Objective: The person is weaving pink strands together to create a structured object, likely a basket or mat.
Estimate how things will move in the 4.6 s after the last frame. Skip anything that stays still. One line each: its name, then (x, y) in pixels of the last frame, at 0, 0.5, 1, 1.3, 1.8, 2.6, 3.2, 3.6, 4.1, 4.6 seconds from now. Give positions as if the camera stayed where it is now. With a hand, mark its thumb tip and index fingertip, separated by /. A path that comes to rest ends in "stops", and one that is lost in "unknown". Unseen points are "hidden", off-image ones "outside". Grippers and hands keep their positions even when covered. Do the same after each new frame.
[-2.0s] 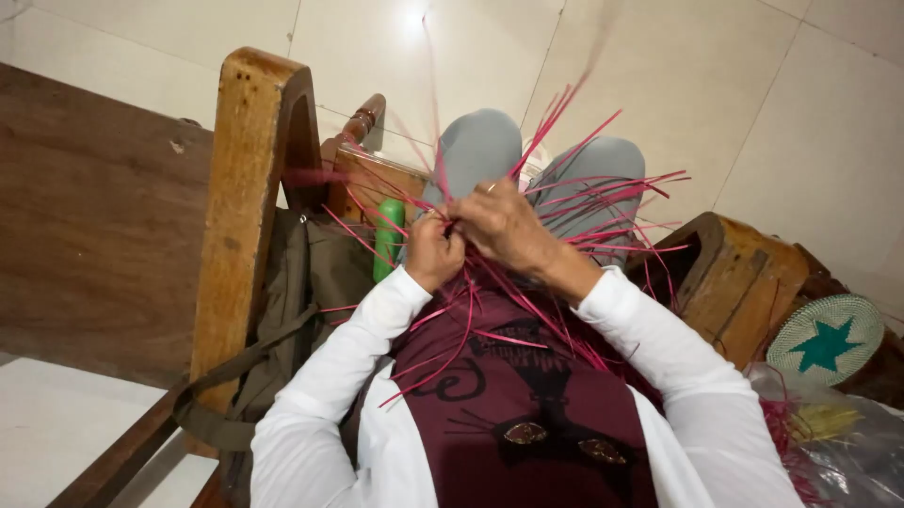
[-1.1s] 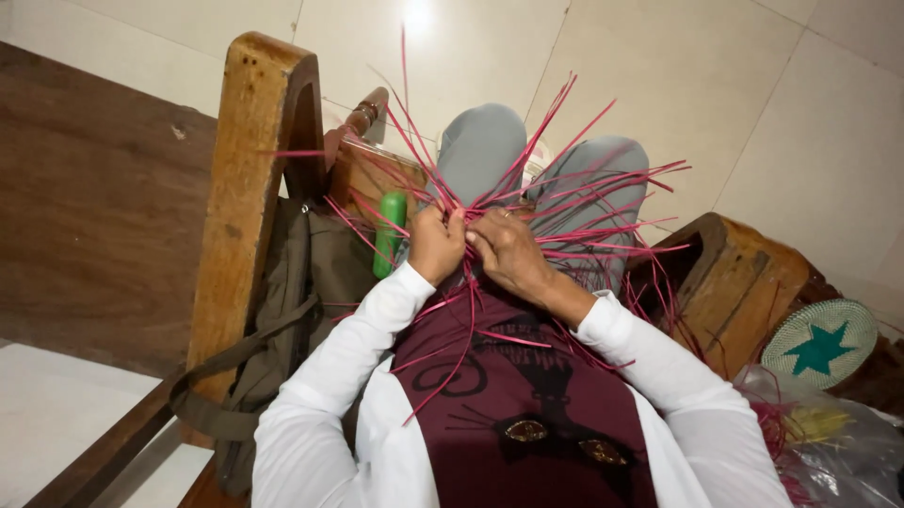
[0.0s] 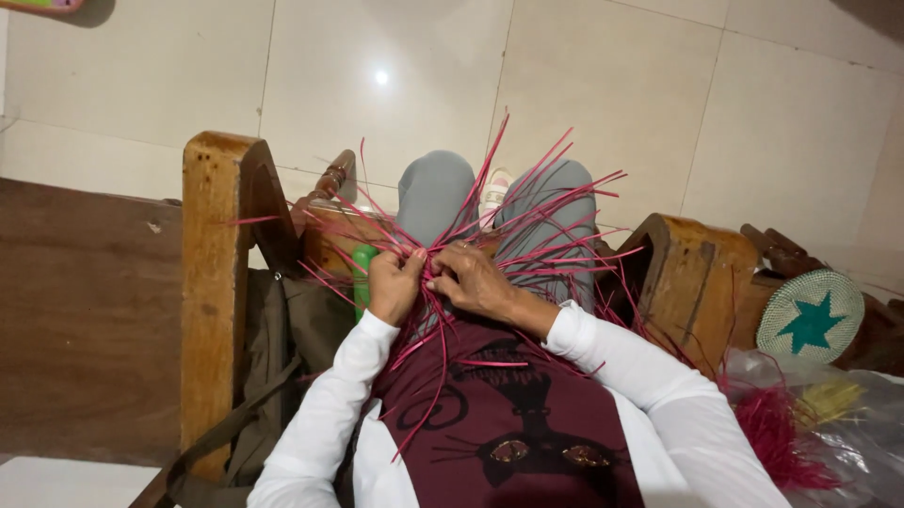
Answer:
left hand: (419, 253)/(421, 264) (417, 266)/(417, 273) (415, 266)/(417, 268) (411, 261)/(417, 270) (410, 266)/(417, 273) (411, 267)/(421, 267) (411, 271)/(417, 264) (412, 270)/(415, 265) (429, 285)/(416, 264) (417, 268)/(420, 265)
right hand: (430, 284)/(434, 273) (430, 284)/(430, 273) (422, 266)/(418, 243) (432, 259)/(419, 242) (410, 262)/(406, 246) (408, 273)/(411, 270) (400, 255)/(400, 250) (409, 266)/(403, 253) (405, 265)/(400, 263) (412, 267)/(411, 265)

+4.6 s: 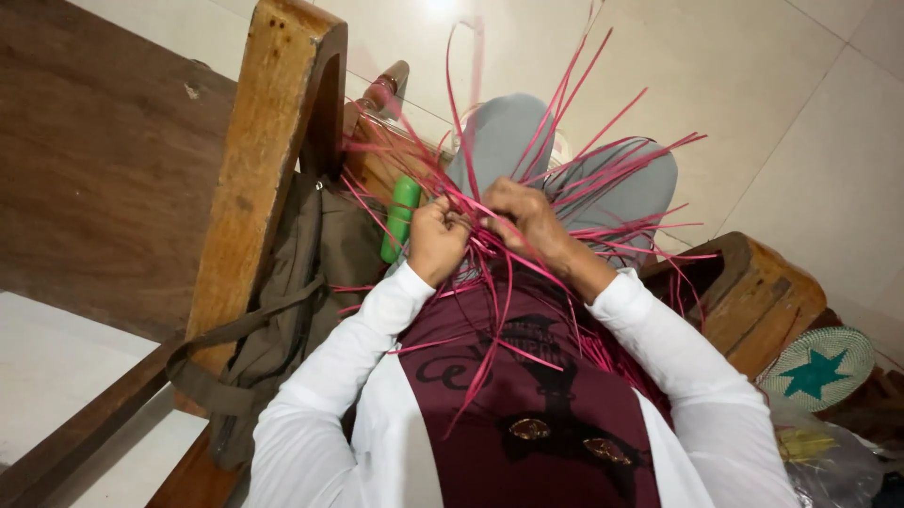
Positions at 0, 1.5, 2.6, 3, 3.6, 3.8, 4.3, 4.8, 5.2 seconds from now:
pink woven piece with radiating strands: (477, 229) (481, 228) (489, 223) (484, 224) (490, 227) (505, 243) stops
single pink strand: hidden hidden hidden hidden (685, 399) (727, 338) (558, 285) (593, 186) outside
left hand: (467, 218)/(472, 216) (479, 201)/(469, 210) (511, 233)/(481, 190) (504, 232)/(479, 192) (501, 222)/(459, 173) (549, 273)/(535, 237) (535, 304)/(558, 299) (382, 285)/(389, 293) (565, 163)/(568, 157)
right hand: (476, 219)/(475, 217) (487, 262)/(491, 254) (699, 379)/(695, 372) (650, 375)/(654, 373) (692, 400)/(688, 392) (734, 351)/(722, 337) (578, 276)/(578, 280) (852, 135)/(835, 140) (604, 154)/(602, 150)

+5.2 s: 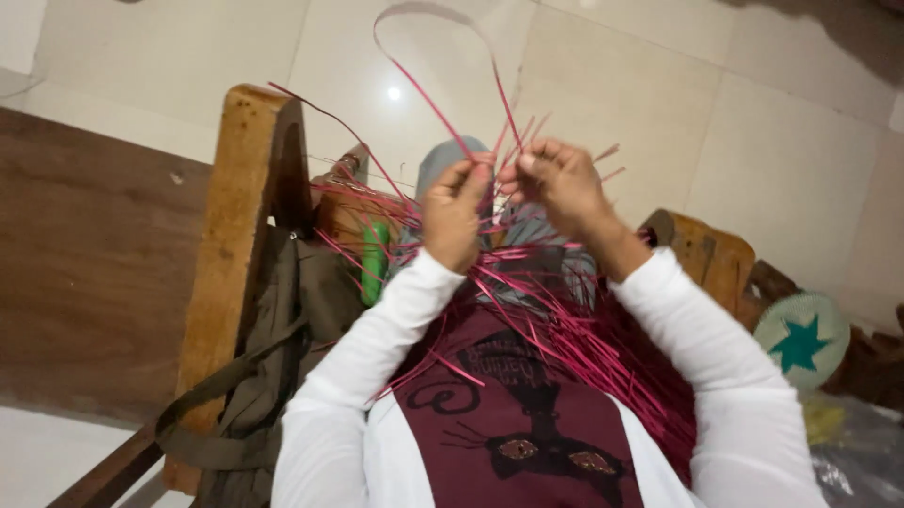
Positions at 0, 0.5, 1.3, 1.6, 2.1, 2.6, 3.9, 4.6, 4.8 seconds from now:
pink woven piece with radiating strands: (477, 261) (477, 261) (477, 261) (477, 261) (477, 261) (477, 261) (477, 261) (433, 240) (431, 242)
single pink strand: (424, 8) (454, 160) (545, 199) (562, 214) (550, 218) (553, 189) (393, 117) hidden hidden
left hand: (486, 164)/(487, 159) (347, 121)/(374, 130) (466, 198)/(484, 158) (545, 222)/(556, 215) (536, 222)/(552, 223) (439, 174)/(447, 172) (300, 57)/(327, 64) (431, 231)/(423, 234) (437, 231)/(430, 233)
right hand: (521, 158)/(519, 156) (540, 174)/(538, 170) (593, 208)/(589, 208) (574, 212)/(571, 213) (559, 210)/(553, 217) (686, 214)/(674, 224) (499, 193)/(498, 196) (445, 237)/(441, 224) (446, 246)/(440, 225)

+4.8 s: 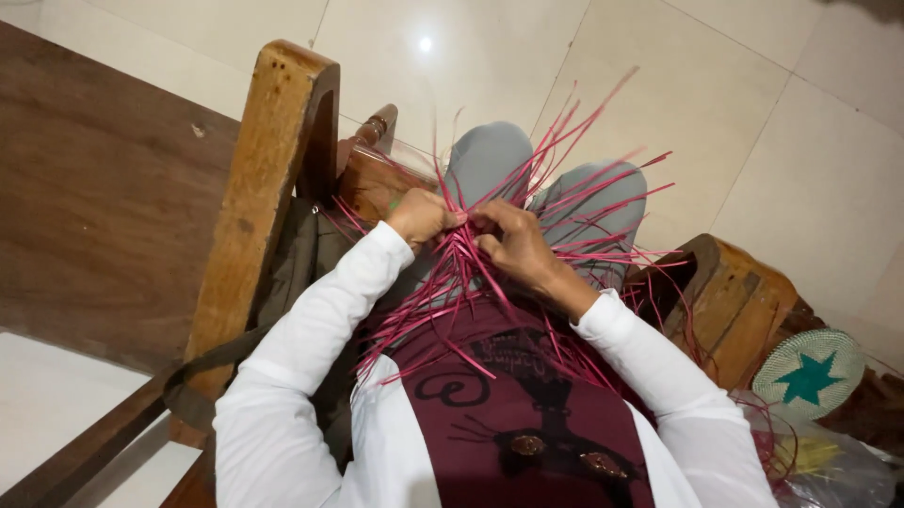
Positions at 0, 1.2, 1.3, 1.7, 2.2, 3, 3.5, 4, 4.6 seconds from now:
pink woven piece with radiating strands: (459, 237) (468, 241) (468, 243) (478, 245) (476, 242) (469, 244) (472, 246) (477, 244) (479, 245)
left hand: (465, 220)/(457, 221) (463, 231)/(474, 229) (463, 229)/(472, 228) (469, 238)/(463, 238) (473, 236)/(473, 238) (460, 243)/(466, 242) (463, 234)/(470, 236) (473, 248)/(472, 248) (469, 229)/(467, 242)
right hand: (473, 241)/(471, 219) (477, 239)/(470, 243) (481, 240)/(473, 245) (480, 189)/(482, 192) (483, 242)/(485, 228) (477, 244)/(481, 232) (466, 224)/(465, 224) (472, 215)/(468, 214) (482, 269)/(497, 265)

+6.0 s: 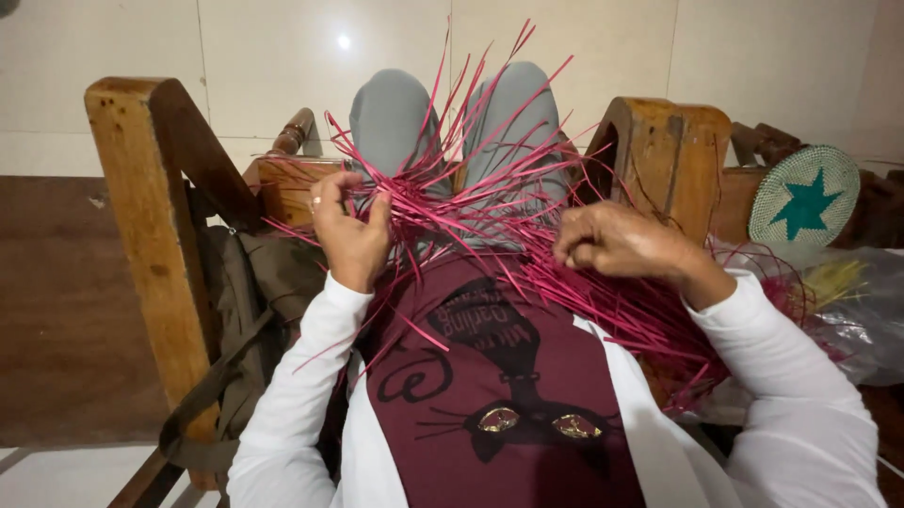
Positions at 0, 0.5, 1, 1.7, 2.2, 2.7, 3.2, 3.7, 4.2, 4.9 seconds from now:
pink woven piece with radiating strands: (391, 199) (411, 213) (384, 191) stops
single pink strand: hidden (581, 269) (480, 168) (436, 98) (376, 157) (387, 127) (375, 24) (370, 147) (236, 174) outside
left hand: (386, 197)/(359, 179) (430, 206)/(416, 193) (483, 176)/(492, 160) (310, 220)/(320, 218) (370, 172)/(383, 168) (359, 189)/(371, 185) (315, 178)/(318, 167) (364, 193)/(375, 201) (197, 209)/(195, 196) (397, 165)/(407, 158)
right hand: (563, 265)/(563, 268) (589, 270)/(592, 285) (482, 174)/(481, 169) (538, 16)/(537, 13) (386, 152)/(372, 148) (418, 72)/(410, 68) (461, 25)/(464, 5) (382, 117)/(369, 94) outside (449, 6)/(444, 0)

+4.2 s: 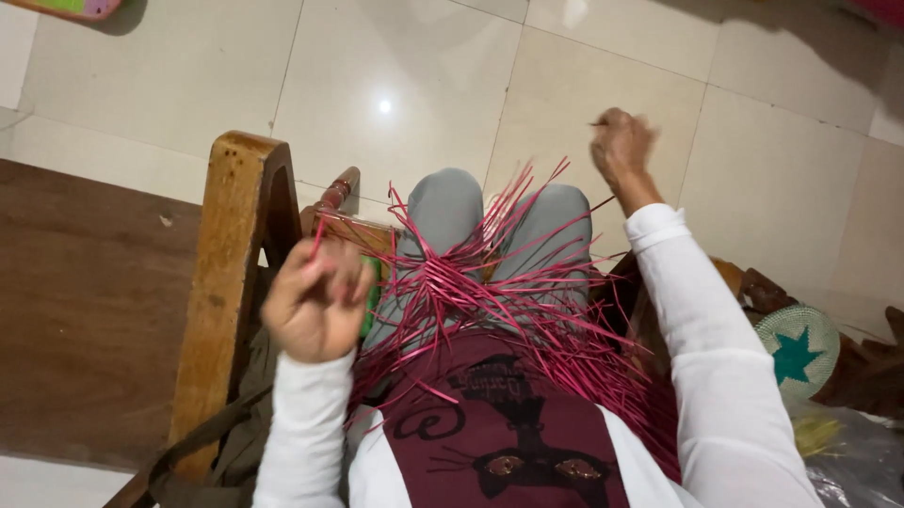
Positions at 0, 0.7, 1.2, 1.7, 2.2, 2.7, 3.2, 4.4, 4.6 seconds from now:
single pink strand: (321, 230) (532, 92) (520, 216) (467, 241) hidden hidden hidden hidden hidden
left hand: (318, 270)/(323, 261) (461, 253)/(470, 249) (432, 187)/(423, 171) (409, 236)/(411, 239) (428, 261)/(429, 264) (424, 265)/(428, 274) (432, 268)/(439, 269) (433, 269)/(434, 277) (434, 269)/(435, 277)
right hand: (602, 128)/(597, 125) (531, 139)/(528, 134) (488, 170)/(493, 167) (481, 203)/(475, 217) (441, 266)/(437, 255) (440, 266)/(427, 250) (438, 273)/(431, 273) (444, 297)/(442, 298) (442, 310)/(442, 299)

